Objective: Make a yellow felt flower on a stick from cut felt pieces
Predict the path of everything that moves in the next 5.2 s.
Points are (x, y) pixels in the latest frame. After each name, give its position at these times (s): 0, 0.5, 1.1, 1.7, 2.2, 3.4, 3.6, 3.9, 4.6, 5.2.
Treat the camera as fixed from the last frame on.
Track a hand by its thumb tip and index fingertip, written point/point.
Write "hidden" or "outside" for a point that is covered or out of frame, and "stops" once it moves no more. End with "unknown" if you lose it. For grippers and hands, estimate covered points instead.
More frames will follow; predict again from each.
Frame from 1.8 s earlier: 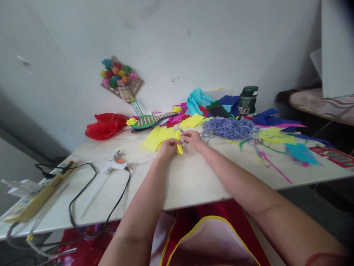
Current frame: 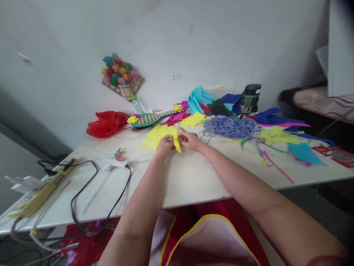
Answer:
yellow felt flower: (177, 141) (178, 142) (180, 142) (181, 145) (180, 148) (181, 146) (182, 147) (177, 142) stops
left hand: (180, 142)/(173, 138) (183, 143)/(175, 139) (183, 144)/(178, 140) (186, 144)/(181, 143) stops
right hand: (180, 143)/(177, 140) (177, 142)/(180, 140) (177, 142)/(180, 140) (177, 140)/(183, 142) (178, 140)/(184, 143) (179, 133)/(189, 140) (177, 135)/(189, 140) (179, 130)/(185, 138) (177, 138)/(180, 142) (178, 140)/(178, 142)

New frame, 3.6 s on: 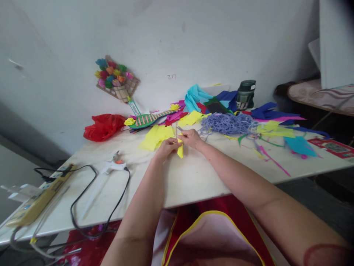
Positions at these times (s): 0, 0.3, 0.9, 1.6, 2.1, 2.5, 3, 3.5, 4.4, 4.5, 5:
yellow felt flower: (180, 147) (175, 142) (175, 139) (176, 141) (174, 138) (176, 137) (176, 140) (178, 142) (179, 144) stops
right hand: (175, 135)/(186, 139) (176, 130)/(183, 137) (175, 138)/(177, 142) (176, 140)/(176, 142) (179, 139)/(177, 140) (181, 138)/(181, 138) (180, 139)/(178, 140) (182, 139)/(179, 140) (181, 142)/(179, 143) (181, 142)/(180, 143) (181, 141)/(178, 136)

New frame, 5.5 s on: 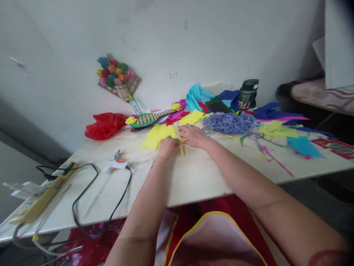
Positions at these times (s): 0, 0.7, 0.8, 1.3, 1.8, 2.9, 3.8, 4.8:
left hand: (176, 144)/(178, 144) (176, 144)/(177, 144) (176, 144)/(177, 143) (176, 143)/(177, 144) (178, 141)/(177, 140) (179, 143)/(179, 145) (181, 140)/(176, 145) (177, 137)/(177, 143)
right hand: (183, 142)/(180, 138) (182, 141)/(181, 141) (182, 140)/(181, 141) (182, 141)/(180, 140) (182, 138)/(180, 137) (183, 142)/(183, 144) (179, 143)/(183, 147) (181, 139)/(180, 141)

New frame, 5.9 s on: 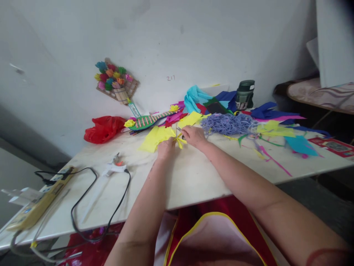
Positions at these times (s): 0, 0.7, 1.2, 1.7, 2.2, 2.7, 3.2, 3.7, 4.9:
right hand: (182, 132)/(182, 133) (182, 139)/(181, 140) (182, 141)/(183, 145) (178, 138)/(182, 141) (179, 139)/(187, 142) (181, 132)/(183, 137) (181, 135)/(183, 136) (179, 137)/(182, 138) (180, 137)/(180, 135)

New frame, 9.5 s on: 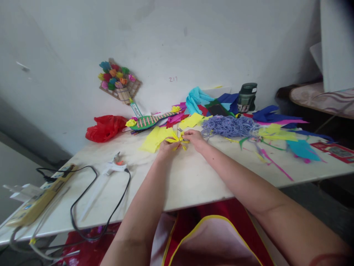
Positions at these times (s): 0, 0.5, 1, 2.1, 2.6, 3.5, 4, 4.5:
yellow felt flower: (178, 141) (177, 141) (182, 143) (179, 148) stops
left hand: (182, 142)/(176, 140) (180, 139)/(173, 138) (172, 132)/(175, 137) (177, 140)/(176, 143) (176, 140)/(174, 144) (178, 142)/(176, 146) (176, 144)/(175, 147) (175, 145)/(172, 149)
right hand: (179, 135)/(184, 135) (181, 136)/(183, 135) (182, 136)/(181, 136) (178, 140)/(176, 142) (177, 144)/(176, 145) (179, 140)/(176, 141) (177, 140)/(176, 141) (178, 143)/(179, 143)

